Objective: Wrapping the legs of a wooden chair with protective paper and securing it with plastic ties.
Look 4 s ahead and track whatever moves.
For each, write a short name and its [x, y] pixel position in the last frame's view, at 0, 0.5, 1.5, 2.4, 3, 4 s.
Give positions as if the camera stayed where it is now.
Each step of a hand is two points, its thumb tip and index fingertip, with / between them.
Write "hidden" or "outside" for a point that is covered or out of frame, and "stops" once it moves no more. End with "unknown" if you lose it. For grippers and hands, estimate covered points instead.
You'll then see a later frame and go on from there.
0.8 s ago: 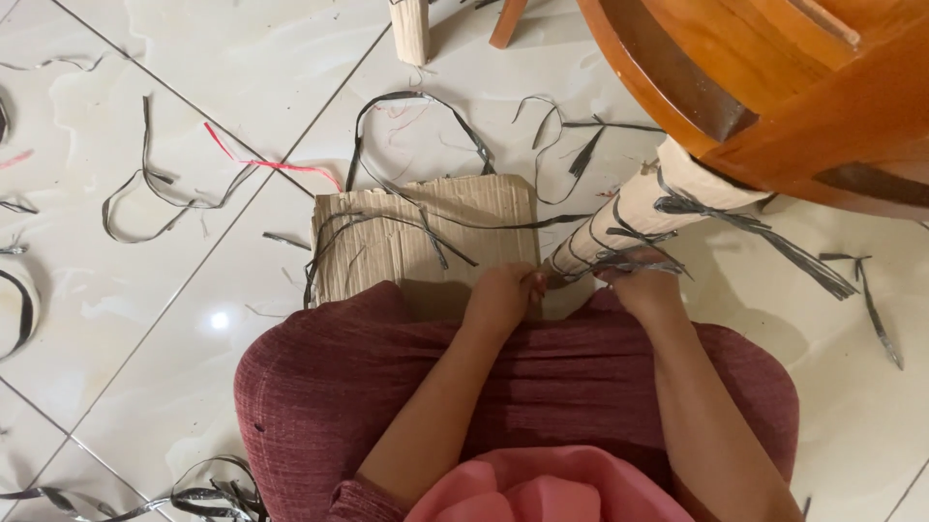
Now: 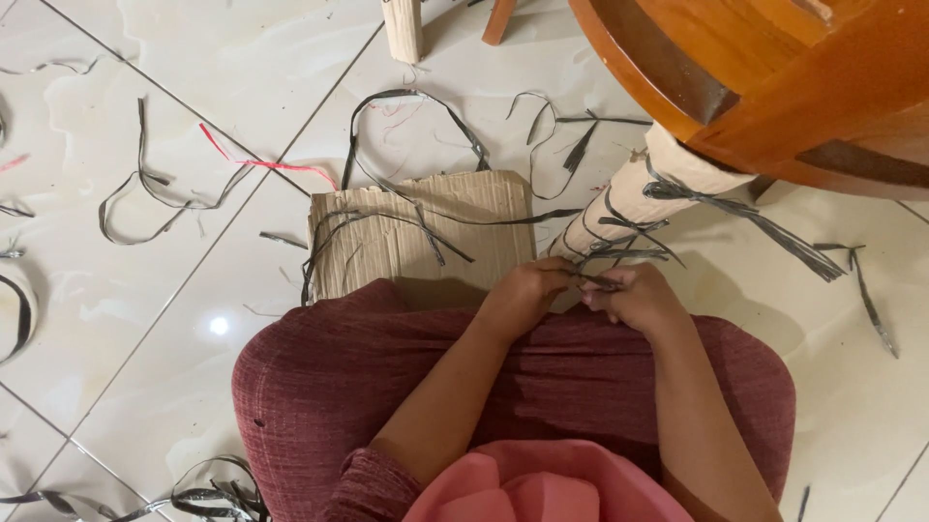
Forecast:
black plastic tie strip: [584, 276] [581, 269] [563, 264] [562, 279] stops
left hand: [574, 281]/[583, 282] [564, 277]/[569, 288] [561, 260]/[546, 244] [557, 293]/[556, 288] [566, 287]/[563, 282] [507, 348]/[496, 327]
right hand: [580, 301]/[584, 294] [583, 281]/[589, 275] [586, 275]/[572, 259] [573, 277]/[571, 274] [570, 289]/[574, 281] [579, 333]/[585, 312]

